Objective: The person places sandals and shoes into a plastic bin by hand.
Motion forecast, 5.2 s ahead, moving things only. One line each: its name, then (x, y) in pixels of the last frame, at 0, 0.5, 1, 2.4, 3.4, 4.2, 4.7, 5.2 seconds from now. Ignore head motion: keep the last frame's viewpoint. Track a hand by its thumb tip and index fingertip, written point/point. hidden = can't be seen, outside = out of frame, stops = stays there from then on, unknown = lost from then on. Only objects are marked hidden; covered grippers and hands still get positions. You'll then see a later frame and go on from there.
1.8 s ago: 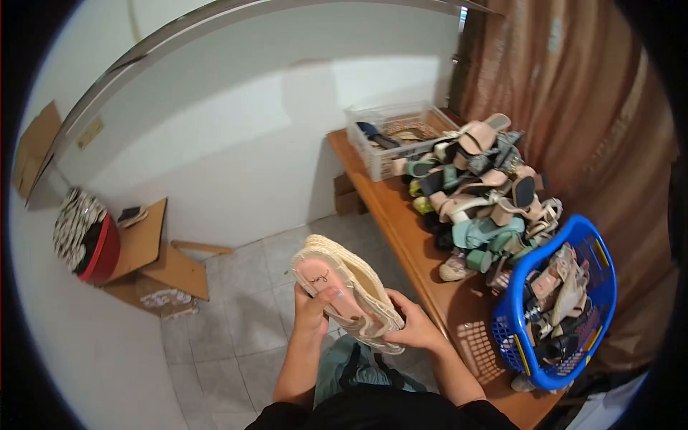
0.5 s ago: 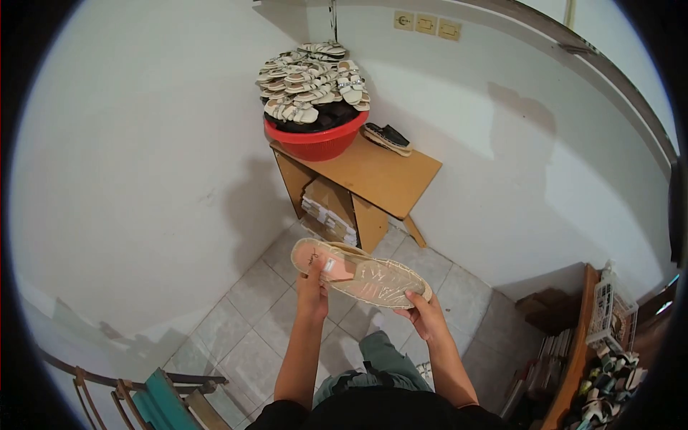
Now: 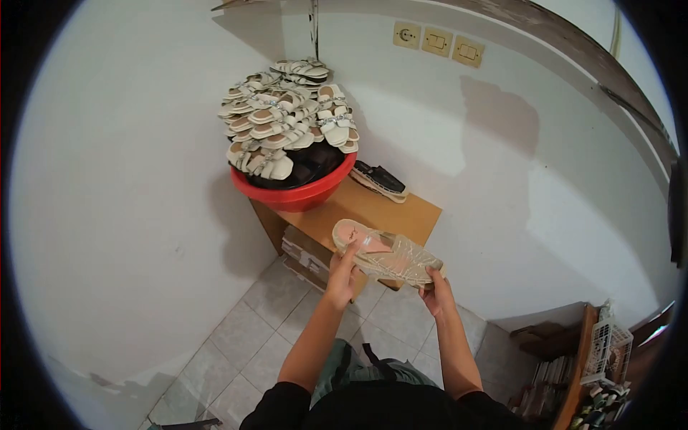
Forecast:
pair of beige woven espadrille mules: (387, 255) (397, 186) (384, 164) (379, 167) (381, 165) (381, 165) (381, 165) hidden
left hand: (353, 246)/(348, 241) (375, 169)/(374, 175) (369, 151)/(365, 157) (368, 157)/(362, 164) (377, 177)/(360, 175) (402, 264)/(402, 264) (469, 429)/(469, 429) outside
right hand: (428, 269)/(424, 267) (424, 199)/(423, 203) (403, 175)/(403, 178) (391, 173)/(403, 174) (413, 188)/(412, 193) (440, 312)/(442, 309) outside outside

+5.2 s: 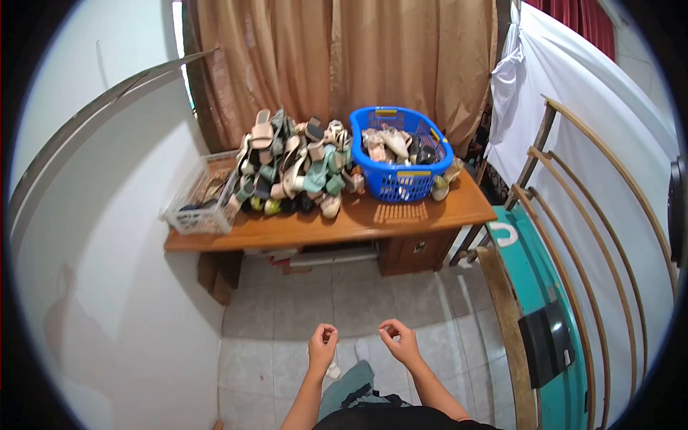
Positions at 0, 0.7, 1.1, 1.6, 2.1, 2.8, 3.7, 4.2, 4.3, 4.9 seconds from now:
floral mesh espadrille mule: (331, 204) (331, 204) (333, 203) (333, 198) (338, 177) (325, 175) (352, 115) (374, 111) (375, 112) (368, 115)
beige lace espadrille mule: hidden hidden hidden hidden hidden hidden (379, 108) (395, 112) (394, 119) (425, 113)
left hand: (335, 331)/(334, 331) (340, 218)/(338, 218) (343, 206)/(321, 202) (340, 200)/(320, 197) (340, 182)/(325, 181) (316, 165)/(315, 172) (333, 110)/(341, 100) (357, 102)/(371, 100) (359, 104)/(372, 105) (350, 103)/(361, 104)
right hand: (382, 331)/(382, 328) (398, 178)/(397, 178) (389, 146)/(388, 144) (386, 147)/(385, 145) (387, 148)/(386, 146) (386, 149)/(385, 147) (387, 118)/(382, 124) (396, 125)/(402, 115) (393, 137)/(400, 115) (421, 130)/(435, 119)

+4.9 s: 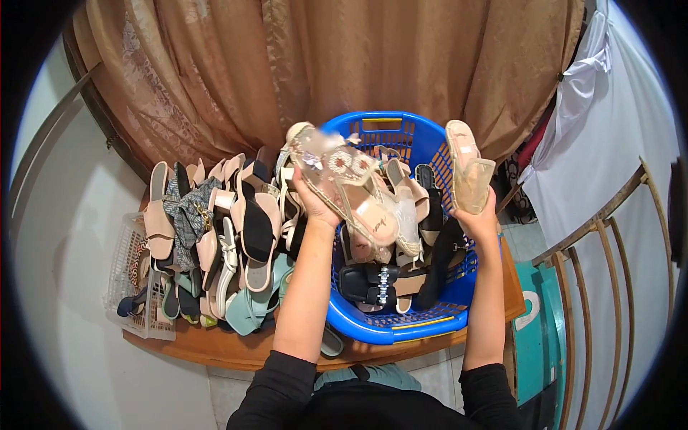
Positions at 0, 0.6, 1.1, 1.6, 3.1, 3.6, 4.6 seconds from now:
floral mesh espadrille mule: (342, 183) (418, 263) (394, 202) (441, 164) (401, 222) (416, 199) (419, 170)
floral mesh espadrille mule: (361, 245) (361, 245) (361, 245) (359, 199) (383, 204) (380, 176) (383, 165)
beige lace espadrille mule: (469, 169) (439, 191) (455, 208) stops
left hand: (294, 163)/(326, 145) (432, 222)/(434, 231) (358, 175)/(380, 170) (380, 226)/(346, 199) (380, 196)/(399, 209) (407, 210)/(398, 185) (401, 206)/(407, 190)
right hand: (454, 211)/(483, 181) (443, 222)/(469, 194) (405, 232)/(424, 189) (426, 219)/(453, 188) (423, 221)/(422, 198) (441, 199)/(426, 198) (403, 242)/(409, 211)

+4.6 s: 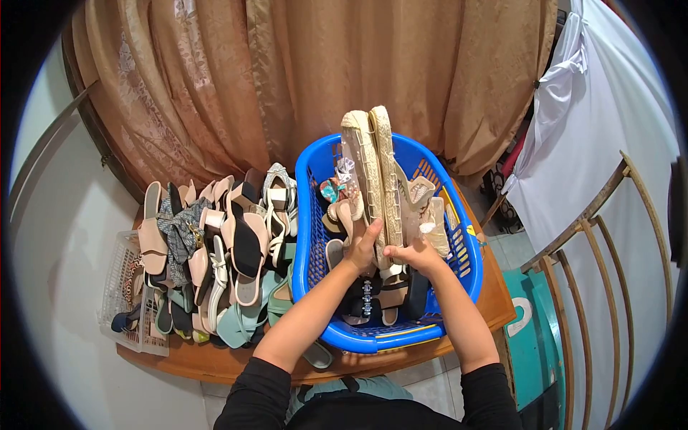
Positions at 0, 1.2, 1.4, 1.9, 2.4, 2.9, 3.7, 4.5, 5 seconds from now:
floral mesh espadrille mule: (393, 185) (394, 187) (400, 191) (400, 218) hidden hidden (403, 180) (395, 182) hidden
floral mesh espadrille mule: (359, 183) (354, 190) (362, 199) (353, 203) (346, 197) (362, 187) (342, 193) (350, 196) (328, 201)
left hand: (377, 219)/(384, 205) (366, 213)/(371, 193) (373, 208)/(349, 189) (381, 212)/(345, 189) (355, 210)/(353, 191) (377, 225)/(368, 201) (352, 210)/(352, 206) (332, 198)/(313, 187) (353, 213)/(350, 203)
right hand: (379, 253)/(386, 224) (381, 252)/(383, 225) (394, 243)/(389, 231) (381, 242)/(391, 221) (384, 234)/(388, 210) (391, 232)/(405, 204) (390, 239)/(408, 205) (385, 248)/(400, 209) (383, 248)/(388, 213)

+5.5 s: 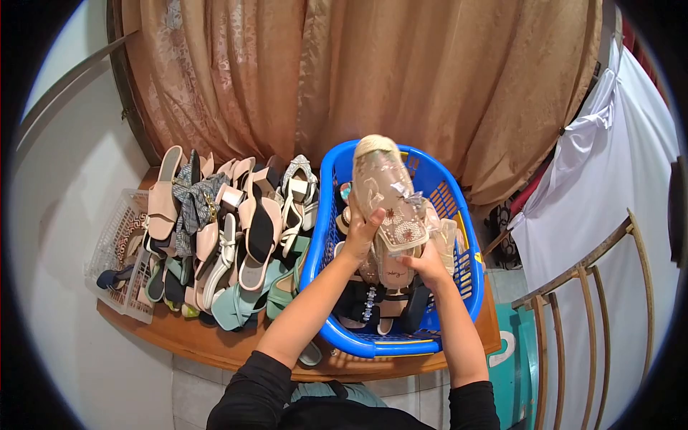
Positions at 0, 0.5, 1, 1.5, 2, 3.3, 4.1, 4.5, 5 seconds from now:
floral mesh espadrille mule: (389, 209) (392, 216) (202, 415) hidden hidden hidden hidden hidden hidden
left hand: (382, 208)/(360, 182) (377, 221)/(343, 189) (212, 402)/(201, 366) unknown
right hand: (397, 261)/(402, 227) (402, 271)/(405, 228) (284, 421)/(254, 351) unknown

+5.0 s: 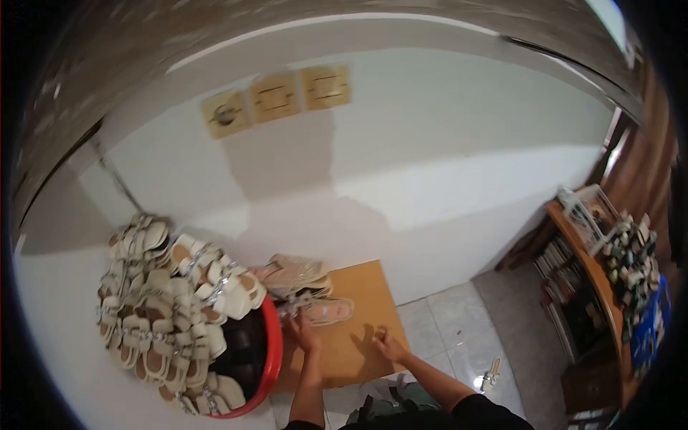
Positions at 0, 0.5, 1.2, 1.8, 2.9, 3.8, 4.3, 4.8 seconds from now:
floral mesh espadrille mule: (319, 312) (338, 325) hidden hidden hidden hidden hidden hidden
left hand: (305, 319)/(301, 307) (443, 350)/(441, 341) (587, 380)/(589, 377) (645, 330)/(647, 326) (657, 314)/(657, 308) unknown
right hand: (373, 337)/(380, 326) (478, 389)/(484, 382) (596, 400)/(598, 401) unknown

